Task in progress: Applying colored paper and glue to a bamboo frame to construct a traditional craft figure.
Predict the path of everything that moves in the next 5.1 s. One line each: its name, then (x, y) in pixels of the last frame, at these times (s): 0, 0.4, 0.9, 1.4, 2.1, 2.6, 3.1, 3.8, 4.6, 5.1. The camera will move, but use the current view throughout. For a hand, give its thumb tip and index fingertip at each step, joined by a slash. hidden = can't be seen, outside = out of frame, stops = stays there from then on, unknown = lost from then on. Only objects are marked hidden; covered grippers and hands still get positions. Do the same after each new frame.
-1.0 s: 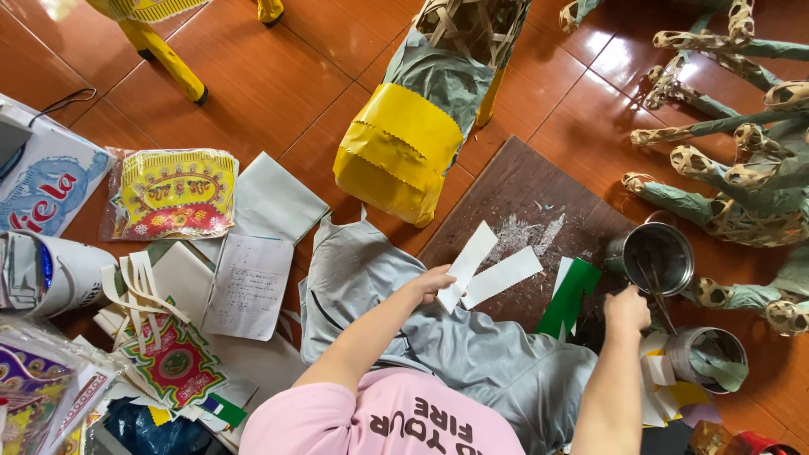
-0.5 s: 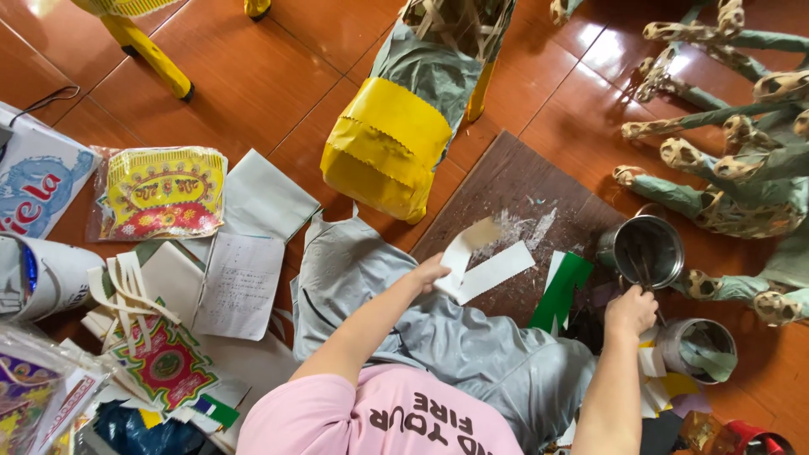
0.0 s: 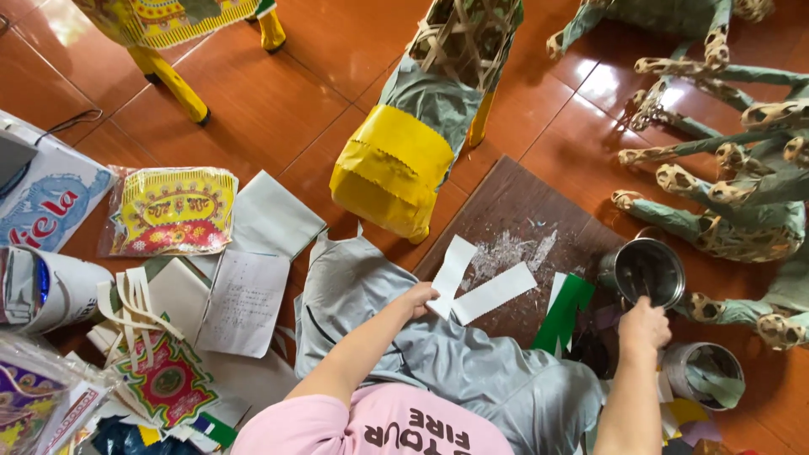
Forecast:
yellow paper strip with white back: (451, 274) (454, 274) (457, 276) (464, 278) (466, 277) (463, 276) (465, 272) (479, 295) (504, 315) (497, 301)
thin glue applicator stick: (643, 281) (621, 285) (604, 297) (485, 269) (481, 332) (501, 279) (523, 287) (664, 308) stops
left hand: (447, 291)/(454, 285) (447, 293)/(454, 287) (450, 299)/(455, 295) (452, 302)/(456, 299) (451, 296)/(462, 302) (448, 294)/(458, 299) (449, 289)/(459, 295) (469, 278)/(484, 283) (492, 305)/(496, 279) (473, 296)/(478, 285)
right hand: (635, 308)/(640, 301) (609, 312)/(617, 313) (606, 300)/(585, 299) (503, 306)/(493, 289) (492, 377)/(489, 366) (503, 323)/(501, 304) (517, 307)/(515, 293) (494, 330)/(484, 307) (518, 307)/(516, 302) (500, 313)/(503, 302)

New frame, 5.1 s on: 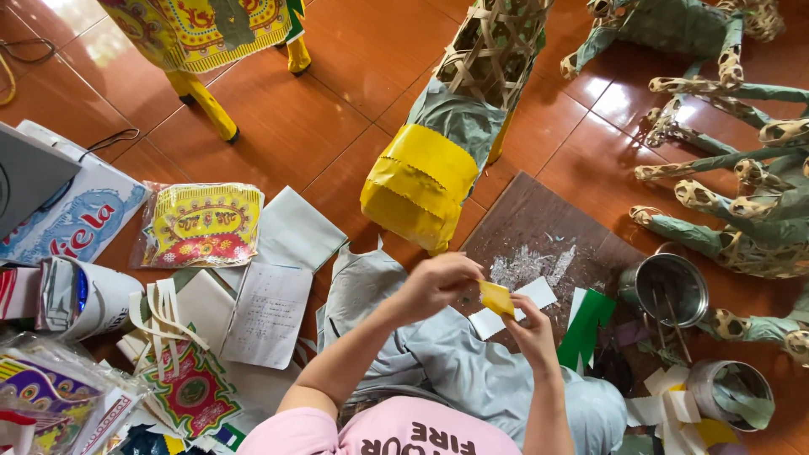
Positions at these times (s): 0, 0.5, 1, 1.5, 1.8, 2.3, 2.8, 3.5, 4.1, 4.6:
yellow paper strip with white back: (497, 298) (470, 171) (456, 132) (446, 138) (447, 136) (448, 132) stops
left hand: (474, 293)/(478, 282) (390, 133)/(392, 134) (404, 102)/(402, 124) (406, 108)/(408, 113) (405, 108)/(408, 109) (399, 125)/(418, 117) (368, 124)/(393, 128) (421, 277)/(439, 284) (472, 334)/(476, 340) (439, 359)/(440, 359)
right hand: (503, 315)/(506, 304) (540, 192)/(531, 191) (498, 158)/(487, 167) (491, 163)/(490, 158) (493, 162)/(499, 150) (482, 175)/(497, 148) (494, 190)/(512, 165) (599, 344)/(611, 336) (618, 344)/(619, 335) (619, 343)/(617, 335)

